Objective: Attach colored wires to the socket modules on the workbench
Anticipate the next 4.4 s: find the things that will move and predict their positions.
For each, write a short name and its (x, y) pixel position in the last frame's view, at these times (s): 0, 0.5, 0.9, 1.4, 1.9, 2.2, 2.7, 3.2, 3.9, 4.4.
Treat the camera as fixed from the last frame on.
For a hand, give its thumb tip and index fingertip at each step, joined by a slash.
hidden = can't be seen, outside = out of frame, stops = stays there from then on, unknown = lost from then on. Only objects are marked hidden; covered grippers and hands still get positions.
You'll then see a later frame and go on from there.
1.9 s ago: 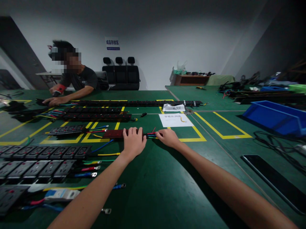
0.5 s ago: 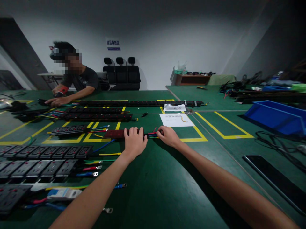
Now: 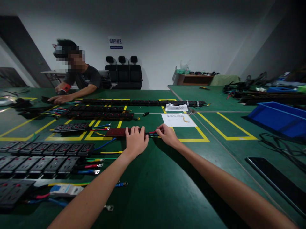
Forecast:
right hand: (157, 129)/(158, 131) (160, 128)/(161, 127) (158, 130)/(159, 130) (156, 130)/(157, 133) (156, 131)/(157, 133) (156, 131)/(157, 133) (157, 133)/(157, 132) (161, 134)/(163, 138) (156, 135)/(159, 136) (159, 134)/(159, 134)

